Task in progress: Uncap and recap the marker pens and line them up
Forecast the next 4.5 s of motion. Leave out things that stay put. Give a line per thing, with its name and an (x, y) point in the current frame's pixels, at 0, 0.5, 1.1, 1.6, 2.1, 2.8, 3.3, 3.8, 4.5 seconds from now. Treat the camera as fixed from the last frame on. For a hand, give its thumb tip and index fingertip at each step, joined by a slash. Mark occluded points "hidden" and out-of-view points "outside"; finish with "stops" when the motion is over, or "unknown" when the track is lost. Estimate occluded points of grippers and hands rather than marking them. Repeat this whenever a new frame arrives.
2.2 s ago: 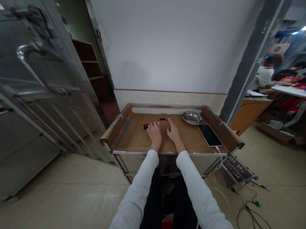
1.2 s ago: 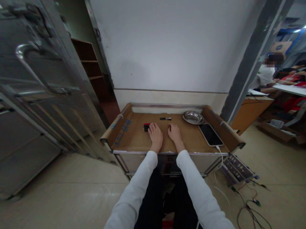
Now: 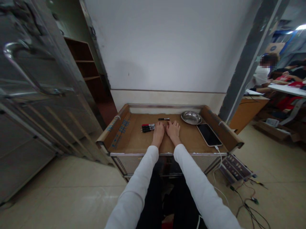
black-capped marker pen: (164, 119) (164, 119) (164, 119) (164, 119) (164, 119) (164, 119) (164, 119) (165, 120) (165, 125)
left hand: (162, 126)/(162, 126) (161, 127)/(162, 127) (161, 127)/(163, 127) (161, 127)/(162, 126) (161, 126)/(162, 126) (160, 127)/(162, 127) (162, 126)/(163, 124) (166, 124)/(166, 120) (165, 127)/(166, 125)

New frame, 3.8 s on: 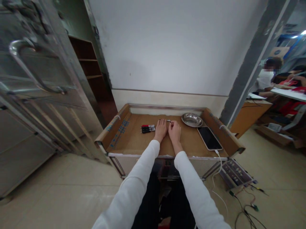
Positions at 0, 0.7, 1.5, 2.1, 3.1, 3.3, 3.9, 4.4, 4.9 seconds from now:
black-capped marker pen: (166, 121) (166, 126) (156, 126) (149, 133) stops
left hand: (167, 125)/(166, 121) (166, 128)/(166, 127) (157, 127)/(156, 126) (154, 133)/(150, 130) (164, 133)/(168, 130) (164, 133)/(169, 130) (164, 133)/(168, 130) (164, 133)/(167, 132) (154, 130)/(155, 128)
right hand: (171, 124)/(171, 123) (173, 125)/(171, 123) (167, 132)/(165, 119) (169, 131)/(166, 121) (170, 131)/(169, 129) stops

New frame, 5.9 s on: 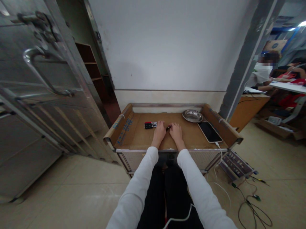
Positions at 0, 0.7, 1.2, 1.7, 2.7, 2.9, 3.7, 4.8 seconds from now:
left hand: (163, 127)/(165, 124) (165, 125)/(165, 120) (164, 122)/(162, 118) (160, 121)/(161, 119) (164, 127)/(165, 126) (165, 127)/(164, 127) (163, 126)/(163, 126) (158, 127)/(154, 124)

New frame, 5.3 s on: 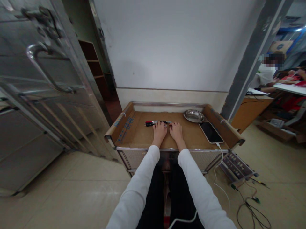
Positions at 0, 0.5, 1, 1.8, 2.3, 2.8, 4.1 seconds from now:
left hand: (164, 127)/(163, 125) (165, 126)/(165, 124) (166, 122)/(164, 118) (157, 120)/(157, 117) (156, 120)/(155, 118) (163, 124)/(162, 124) (164, 127)/(166, 125)

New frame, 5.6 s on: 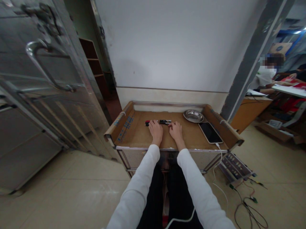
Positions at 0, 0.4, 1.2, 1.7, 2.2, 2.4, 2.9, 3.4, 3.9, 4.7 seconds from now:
black-capped marker pen: (151, 125) (152, 125) (154, 122) (155, 122) (155, 122) (155, 122) (164, 123) stops
left hand: (158, 125)/(157, 122) (156, 126)/(155, 122) (155, 121)/(155, 121) (156, 121)/(156, 122) (156, 121)/(156, 121) (155, 121)/(156, 120) (165, 124)/(166, 121) (161, 121)/(158, 117) (159, 121)/(156, 117) (162, 123)/(160, 121)
right hand: (172, 127)/(169, 126) (172, 127)/(169, 126) (164, 129)/(162, 127) (166, 127)/(163, 128) (168, 127)/(164, 126) (168, 127)/(165, 125) (169, 126)/(168, 123) (167, 127)/(167, 126) (167, 127)/(167, 127) (171, 125)/(170, 125)

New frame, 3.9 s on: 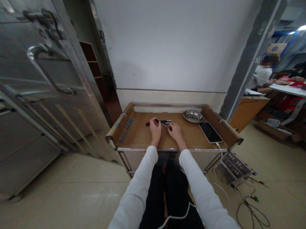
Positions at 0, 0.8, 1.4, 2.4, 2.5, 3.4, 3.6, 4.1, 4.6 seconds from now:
black-capped marker pen: (151, 124) (151, 124) (151, 124) (151, 124) (151, 124) (151, 124) (152, 123) (154, 123) (166, 123)
left hand: (159, 122)/(156, 118) (163, 124)/(161, 122) (162, 128)/(165, 125) (163, 127)/(164, 127) (163, 127)/(163, 127) (160, 126)/(161, 125) (157, 126)/(154, 123) (156, 127)/(154, 124) (166, 124)/(168, 121)
right hand: (168, 128)/(167, 127) (171, 126)/(171, 125) (169, 129)/(167, 126) (170, 129)/(166, 126) (170, 128)/(166, 126) (171, 128)/(168, 127) (168, 129)/(164, 127) (169, 128)/(166, 126) (171, 126)/(170, 122)

